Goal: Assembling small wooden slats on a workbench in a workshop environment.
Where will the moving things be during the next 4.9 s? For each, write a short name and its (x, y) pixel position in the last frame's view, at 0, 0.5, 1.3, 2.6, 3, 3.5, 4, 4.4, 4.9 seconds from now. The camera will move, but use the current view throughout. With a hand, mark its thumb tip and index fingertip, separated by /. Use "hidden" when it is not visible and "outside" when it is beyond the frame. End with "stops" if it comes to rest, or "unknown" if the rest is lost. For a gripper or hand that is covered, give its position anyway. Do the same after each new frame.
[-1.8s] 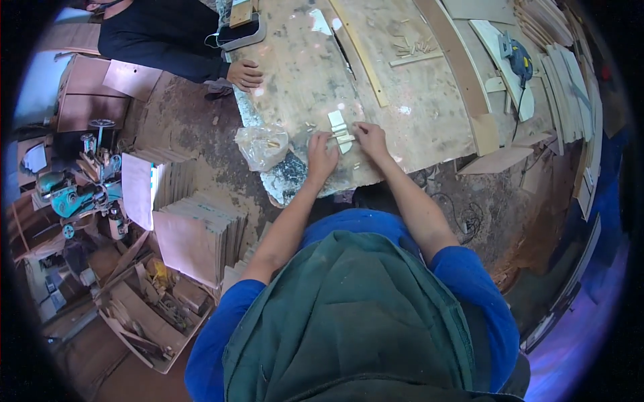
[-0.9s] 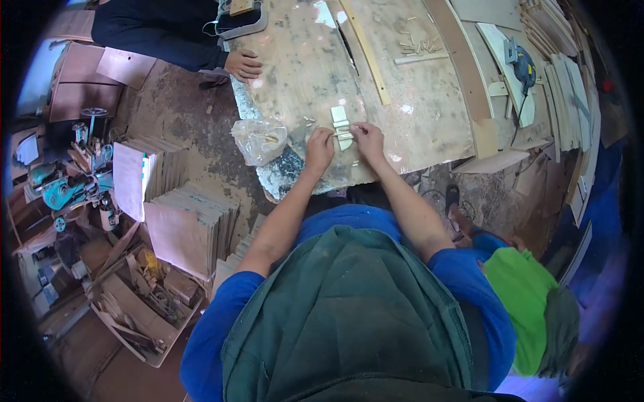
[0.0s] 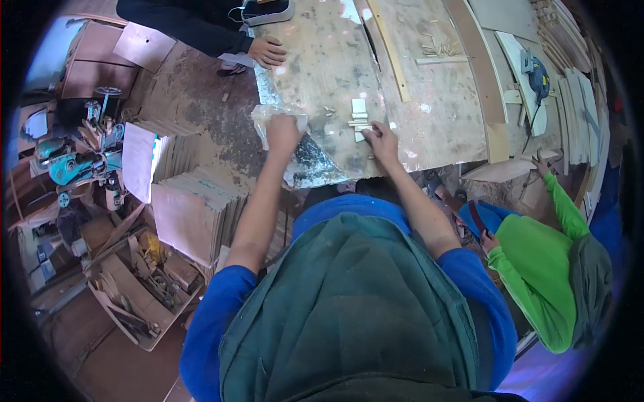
left hand: (296, 126)/(293, 124) (286, 131)/(288, 128) (288, 131)/(288, 131) (352, 125)/(346, 121) stops

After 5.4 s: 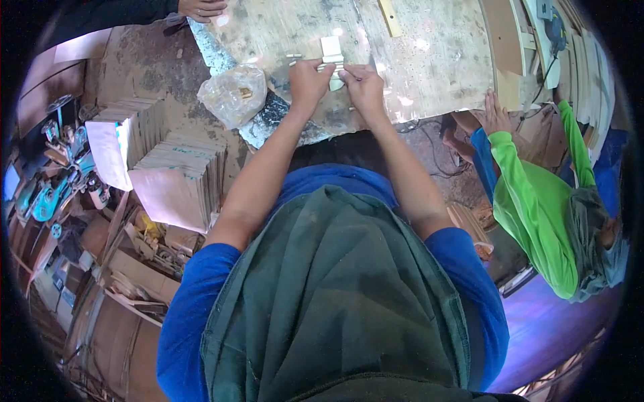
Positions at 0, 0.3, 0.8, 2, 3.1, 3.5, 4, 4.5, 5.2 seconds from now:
small pale wooden jig: (333, 62) (333, 62) (333, 63) (337, 61) (357, 52) (375, 23) (373, 17) (369, 7) outside
short wooden dowel: (329, 65) (329, 65) (330, 65) (332, 62) (356, 55) (373, 26) (371, 21) (367, 10) outside
left hand: (334, 67)/(325, 64) (333, 65)/(323, 61) (323, 65)/(323, 62) (329, 69)/(322, 65) (351, 62)/(349, 59) (341, 73)/(334, 64) (321, 115)/(317, 105) (310, 129)/(309, 120) (306, 133)/(306, 122)
right hand: (341, 74)/(345, 68) (341, 71)/(345, 64) (338, 65)/(342, 63) (353, 64)/(353, 63) (368, 73)/(363, 59) (389, 43)/(382, 27) (382, 40)/(374, 23) (382, 30)/(373, 12) (377, 14)/outside

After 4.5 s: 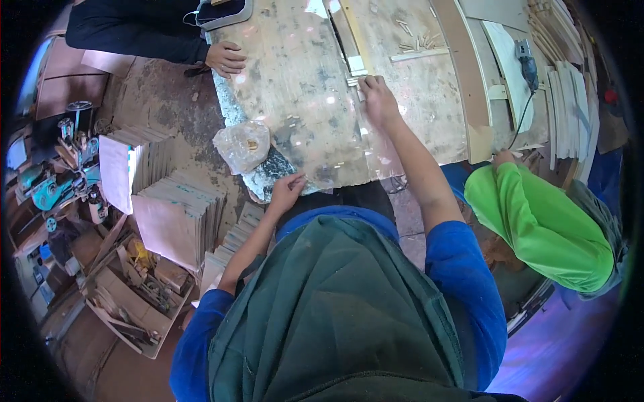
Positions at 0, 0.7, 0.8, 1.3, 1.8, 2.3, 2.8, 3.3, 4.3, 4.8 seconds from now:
small pale wooden jig: (358, 77) (355, 66) (354, 65) (351, 56) (350, 50) (350, 47) (348, 43) (345, 40) (413, 49) (388, 108)
short wooden dowel: (356, 79) (353, 67) (352, 67) (349, 58) (348, 51) (349, 49) (348, 44) (346, 40) hidden hidden
left hand: (303, 183)/(303, 175) (299, 186)/(300, 177) (299, 186)/(300, 177) (299, 188)/(301, 178) (298, 188)/(301, 178) (297, 189)/(300, 178) (298, 189)/(300, 179) (297, 189)/(299, 178) (416, 50)/(418, 46) (389, 103)/(389, 102)
right hand: (367, 98)/(361, 81) (364, 84)/(358, 69) (367, 85)/(357, 68) (362, 72)/(355, 59) (360, 69)/(352, 54) (359, 61)/(352, 53) (357, 57)/(351, 49) (356, 53)/(349, 45) (427, 61)/(425, 47) (390, 114)/(395, 102)

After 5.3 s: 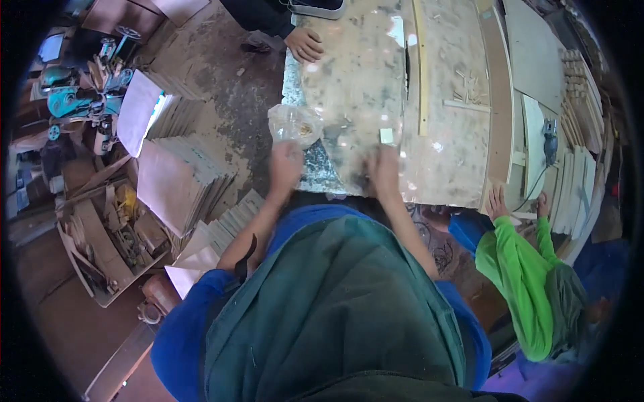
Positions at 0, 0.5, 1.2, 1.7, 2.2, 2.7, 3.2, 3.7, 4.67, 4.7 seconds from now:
small bunch of wooden dowels: hidden hidden hidden (324, 127) (335, 137) (353, 157) (382, 151) stops
left hand: (300, 153)/(293, 142) (294, 128)/(287, 112) (297, 114)/(298, 109) (303, 112)/(302, 106) (331, 145)/(331, 130) (355, 161)/(358, 150) (374, 150)/(369, 138) (379, 155)/(371, 144) (378, 155)/(371, 152) (377, 155)/(370, 152)
right hand: (367, 157)/(375, 152) (311, 127)/(313, 120) (311, 135)/(316, 131) (334, 121)/(332, 123) (343, 135)/(341, 136) (399, 151)/(397, 152) (409, 152)/(412, 144) (392, 149)/(395, 149) (386, 162)/(390, 158) (386, 162)/(390, 158)

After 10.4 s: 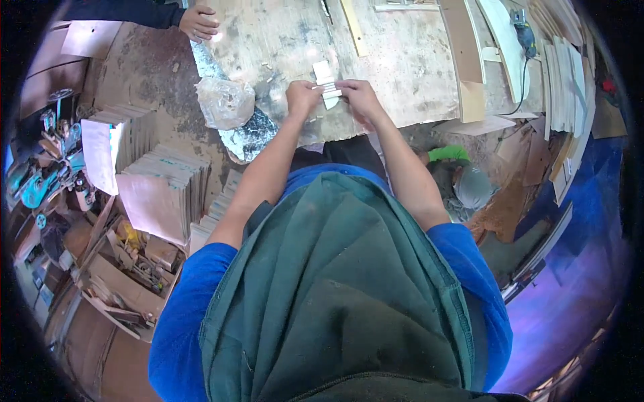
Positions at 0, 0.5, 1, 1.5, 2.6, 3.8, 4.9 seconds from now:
small pale wooden jig: (326, 85) (332, 79) (344, 55) (347, 42) (343, 33) (337, 16) (332, 4)
small bunch of wooden dowels: (328, 89) (332, 82) (342, 57) (343, 45) (338, 37) (334, 19) (329, 7)
left hand: (323, 88)/(318, 90) (328, 82)/(324, 82) (339, 64)/(335, 58) (302, 112)/(299, 104) (287, 129)/(284, 122) (280, 135)/(276, 128) (277, 135)/(274, 129)
right hand: (341, 90)/(334, 86) (339, 98)/(338, 82) (353, 73)/(347, 60) (354, 58)/(348, 46) (351, 54)/(346, 39) (345, 32)/(340, 21) (341, 17)/(335, 11)

